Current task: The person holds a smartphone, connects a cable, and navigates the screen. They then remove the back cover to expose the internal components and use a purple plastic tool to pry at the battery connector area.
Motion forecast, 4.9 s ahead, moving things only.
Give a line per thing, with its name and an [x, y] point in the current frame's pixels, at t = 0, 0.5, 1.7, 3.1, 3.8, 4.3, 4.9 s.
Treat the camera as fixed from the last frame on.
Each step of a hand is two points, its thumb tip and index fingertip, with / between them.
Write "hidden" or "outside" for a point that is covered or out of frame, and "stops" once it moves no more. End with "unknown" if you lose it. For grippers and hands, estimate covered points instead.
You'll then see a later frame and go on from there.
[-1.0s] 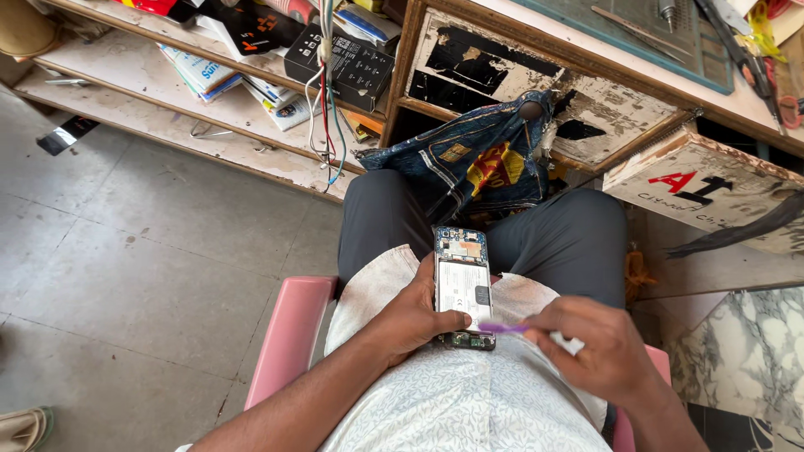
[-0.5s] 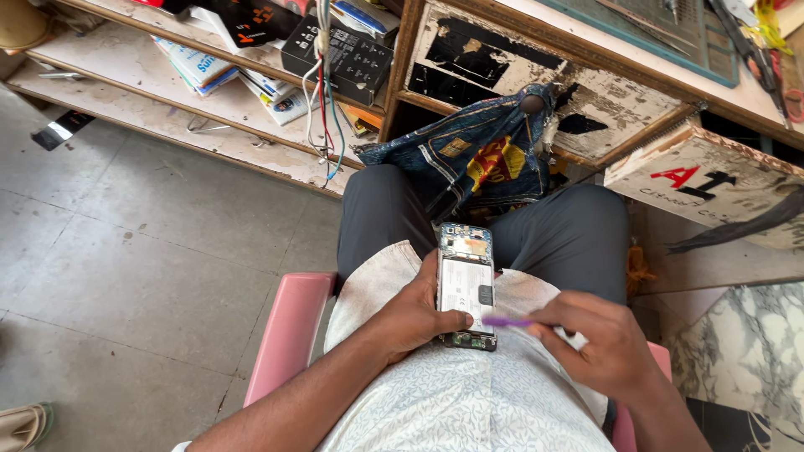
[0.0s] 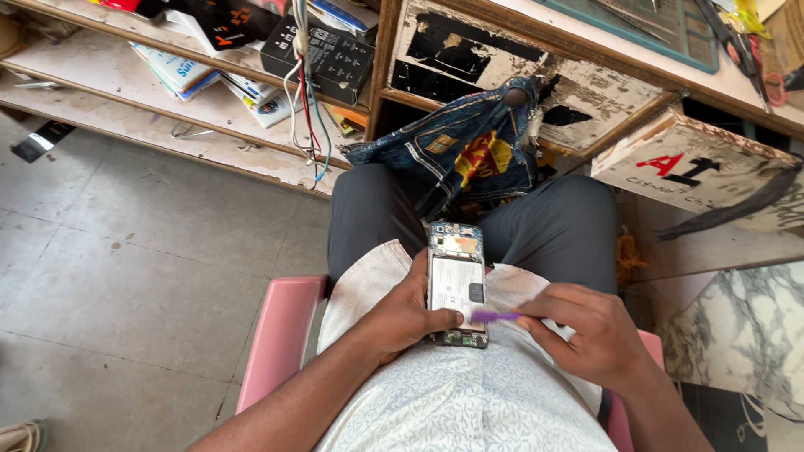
opened smartphone: [457, 284] [454, 282] [422, 240] [401, 228] [411, 230] [408, 231] [410, 237]
purple toothbrush: [518, 316] [510, 316] [475, 284] [454, 261] [477, 250] [477, 266] [469, 276]
left hand: [459, 323]/[450, 244] [458, 320]/[447, 242] [427, 275]/[399, 196] [410, 252]/[377, 189] [421, 265]/[391, 196] [420, 271]/[388, 198] [420, 277]/[385, 203]
right hand: [521, 321]/[522, 313] [515, 321]/[517, 314] [481, 292]/[479, 278] [458, 265]/[456, 257] [475, 253]/[475, 247] [477, 271]/[475, 263] [471, 279]/[474, 273]

